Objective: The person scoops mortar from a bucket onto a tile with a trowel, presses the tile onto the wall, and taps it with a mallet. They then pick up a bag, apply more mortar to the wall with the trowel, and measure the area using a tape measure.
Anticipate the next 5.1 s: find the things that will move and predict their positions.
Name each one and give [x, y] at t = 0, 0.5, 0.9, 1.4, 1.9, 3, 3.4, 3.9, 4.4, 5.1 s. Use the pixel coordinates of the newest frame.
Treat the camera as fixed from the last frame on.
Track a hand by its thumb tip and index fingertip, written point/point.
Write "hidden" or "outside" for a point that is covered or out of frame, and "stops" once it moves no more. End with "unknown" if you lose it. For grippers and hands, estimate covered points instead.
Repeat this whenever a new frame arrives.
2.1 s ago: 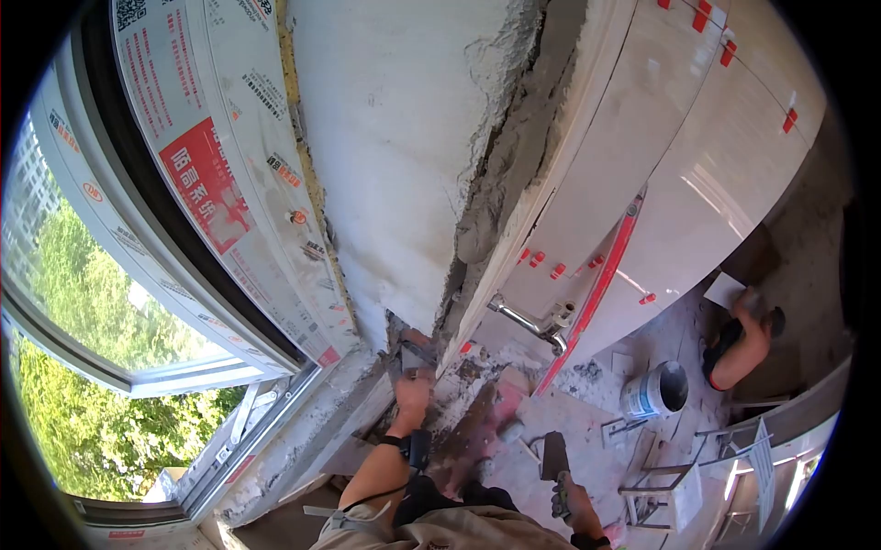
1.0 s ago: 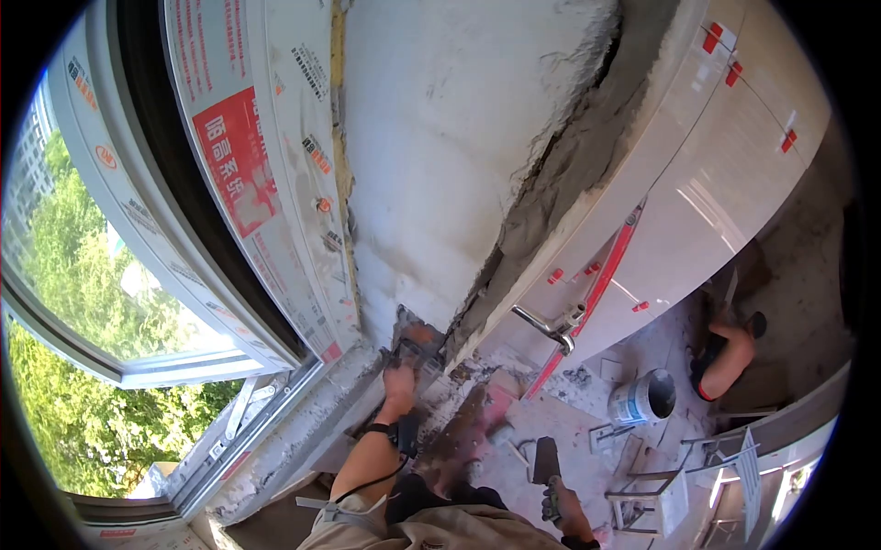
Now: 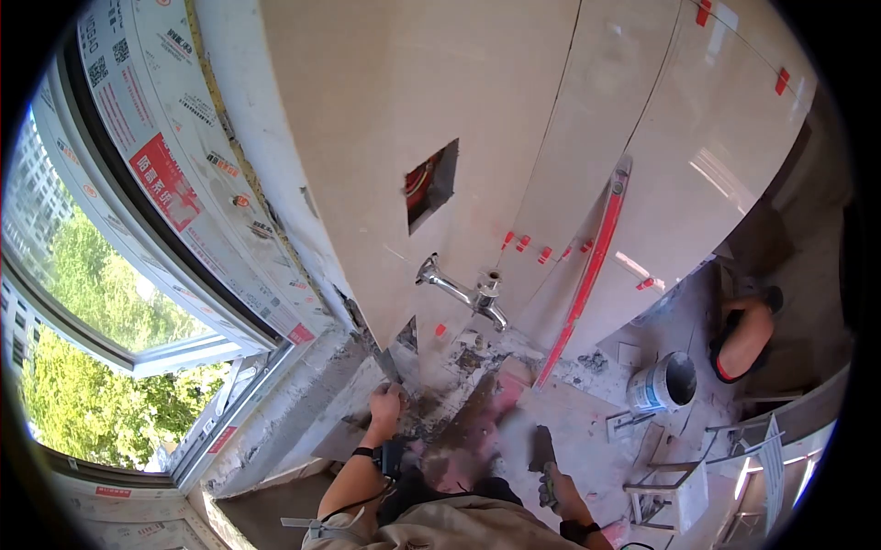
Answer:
mortar-covered brick trowel: [542, 452] [597, 425] [621, 475] [674, 425] [680, 395] hidden hidden hidden hidden hidden
narrow steel masonry knife: [387, 368] [448, 414] [458, 442] hidden hidden hidden hidden hidden hidden hidden
left hand: [397, 384]/[402, 388] [452, 420]/[452, 417] [458, 446]/[459, 443] [469, 474]/[473, 475] [559, 510]/[556, 514] [453, 508]/[452, 505] [433, 531]/[434, 528] [441, 534]/[441, 531] [439, 521]/[438, 516] [445, 525]/[445, 522]
right hand: [554, 465]/[543, 481] [607, 430]/[599, 447] [628, 476]/[622, 485] [677, 427]/[673, 437] [677, 413]/[677, 415] [602, 461]/[600, 462] [509, 434]/[514, 434] [578, 446]/[582, 450] stops

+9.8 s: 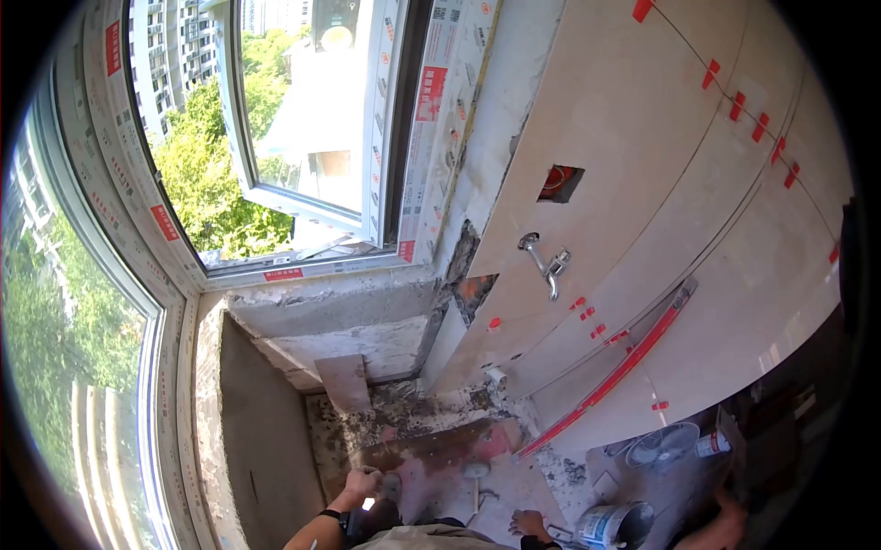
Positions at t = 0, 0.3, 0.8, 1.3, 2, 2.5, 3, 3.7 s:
left hand: [379, 474]/[381, 475] [380, 474]/[381, 474] [380, 472]/[382, 474] [377, 470]/[379, 472] [375, 466]/[377, 468] [373, 466]/[374, 468] [380, 472]/[380, 474] [429, 515]/[427, 511]
right hand: [515, 514]/[513, 520] [514, 514]/[513, 521] [517, 511]/[514, 518] [516, 506]/[514, 513] [510, 513]/[507, 520] [504, 521]/[501, 527] [504, 528]/[500, 534] outside

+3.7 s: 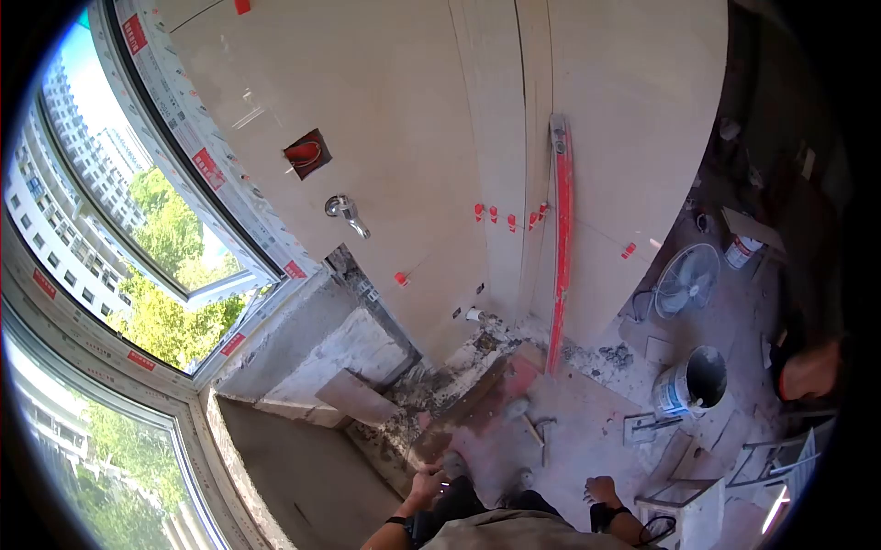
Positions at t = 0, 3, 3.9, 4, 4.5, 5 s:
narrow steel masonry knife: hidden [425, 444] [590, 430] [584, 412] [619, 399] hidden
left hand: [443, 474]/[445, 470] [430, 459]/[428, 463] [580, 460]/[572, 467] [585, 442]/[583, 442] [628, 434]/[624, 437] [631, 456]/[620, 462]
right hand: [587, 481]/[583, 492] [594, 530]/[591, 534] outside outside outside [771, 468]/[766, 470]

